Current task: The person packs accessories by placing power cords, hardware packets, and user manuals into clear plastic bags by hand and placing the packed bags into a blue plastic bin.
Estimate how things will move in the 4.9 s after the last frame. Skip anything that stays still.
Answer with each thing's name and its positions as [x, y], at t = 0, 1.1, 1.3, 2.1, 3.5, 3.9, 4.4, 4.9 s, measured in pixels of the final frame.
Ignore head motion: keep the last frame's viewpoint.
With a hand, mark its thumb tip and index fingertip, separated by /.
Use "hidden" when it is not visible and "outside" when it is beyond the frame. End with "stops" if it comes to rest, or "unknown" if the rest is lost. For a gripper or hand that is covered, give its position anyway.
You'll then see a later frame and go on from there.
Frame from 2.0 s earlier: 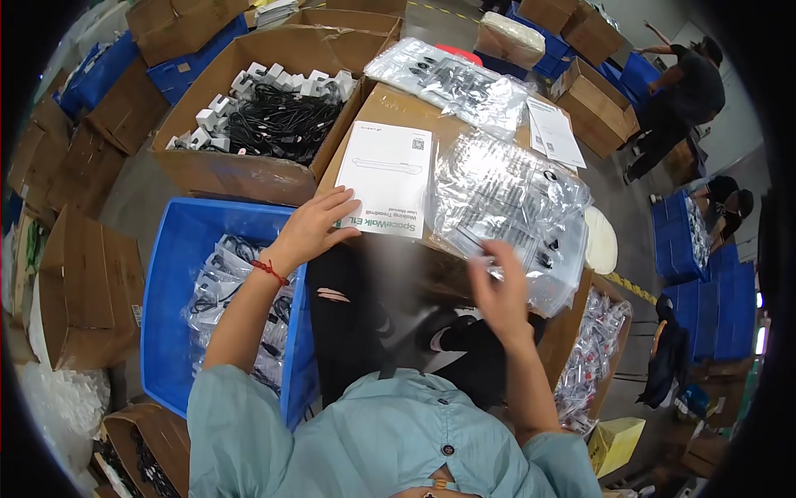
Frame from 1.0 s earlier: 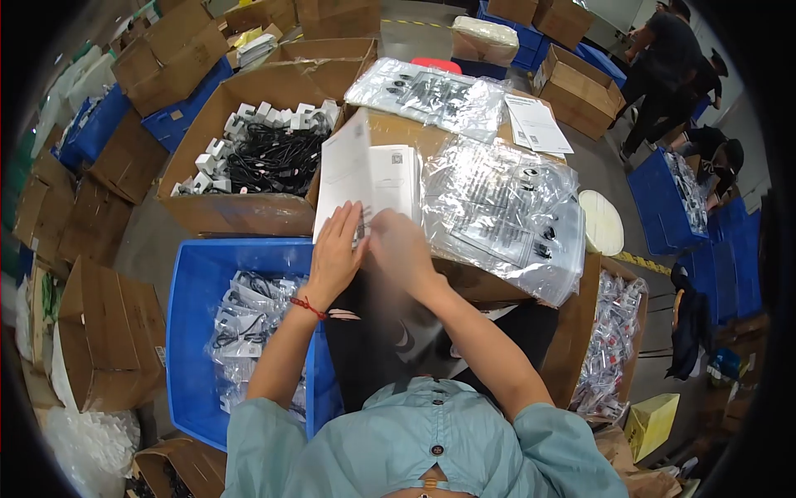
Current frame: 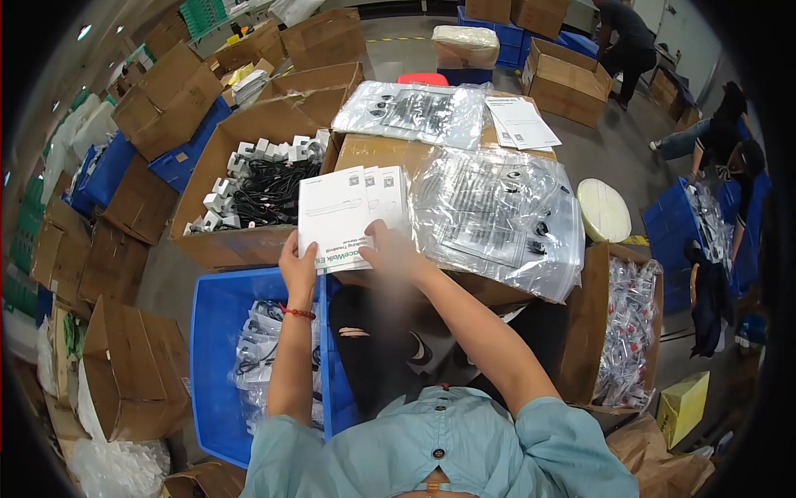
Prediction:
white user manual: [333, 219] [612, 208] [562, 203] [559, 234] [488, 192] [479, 196] stops
clear plastic bag: [495, 217] [492, 213] [496, 219] [521, 209] [504, 218] [507, 224] stops
second white user manual: [371, 205] [349, 222] stops
left hand: [314, 241]/[296, 232] [521, 191]/[515, 175] [500, 171]/[496, 169] [563, 205]/[563, 198] [548, 225]/[547, 220] [549, 264]/[558, 254] [519, 343]/[525, 340] [520, 361]/[526, 358]
right hand: [364, 250]/[374, 230] [621, 272]/[625, 260] [591, 265]/[588, 258] [586, 259]/[580, 247] [514, 204]/[502, 199] [610, 332]/[607, 330] [583, 372]/[591, 373] [583, 385]/[584, 385]

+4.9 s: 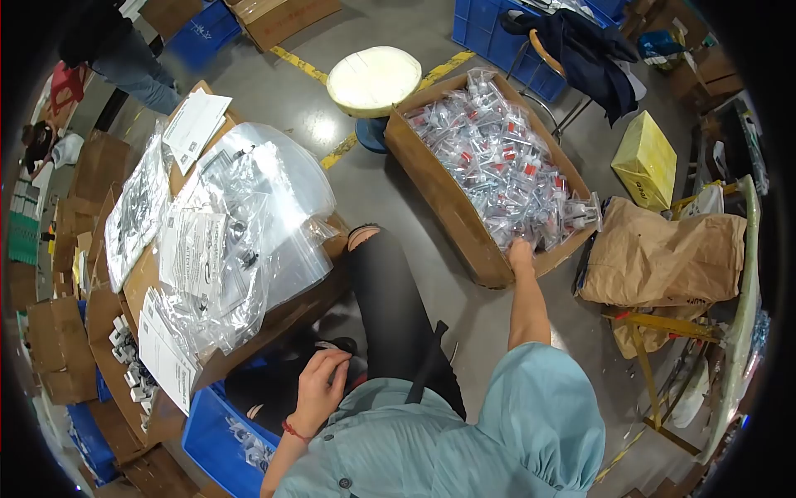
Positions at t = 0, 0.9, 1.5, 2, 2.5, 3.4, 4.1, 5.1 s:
white user manual: [194, 251] [194, 251] [194, 251] [194, 251] [182, 265] [185, 239] [175, 249] [91, 403]
clear plastic bag: [209, 276] [209, 276] [209, 276] [209, 276] [190, 282] [201, 274] [189, 270] [113, 422]
clear hardware packet with red part: [514, 229] [233, 327] [243, 400] [337, 355] [207, 289] [197, 282] [215, 269] hidden
black power cord with white plug cover: hidden hidden hidden hidden hidden [146, 394] [165, 407] [114, 423]
left hand: [344, 364]/[346, 357] [226, 372]/[225, 339] [207, 397]/[201, 380] [222, 346]/[205, 337] [217, 335]/[197, 320] [133, 390]/[134, 388] [155, 416]/[155, 415] [105, 418]/[104, 416]
right hand: [510, 246]/[512, 245] [270, 334]/[260, 305] [231, 383]/[232, 340] [350, 368]/[341, 332] [223, 304]/[220, 284] [193, 278]/[193, 263] [208, 263]/[210, 249] [161, 427]/[153, 369]

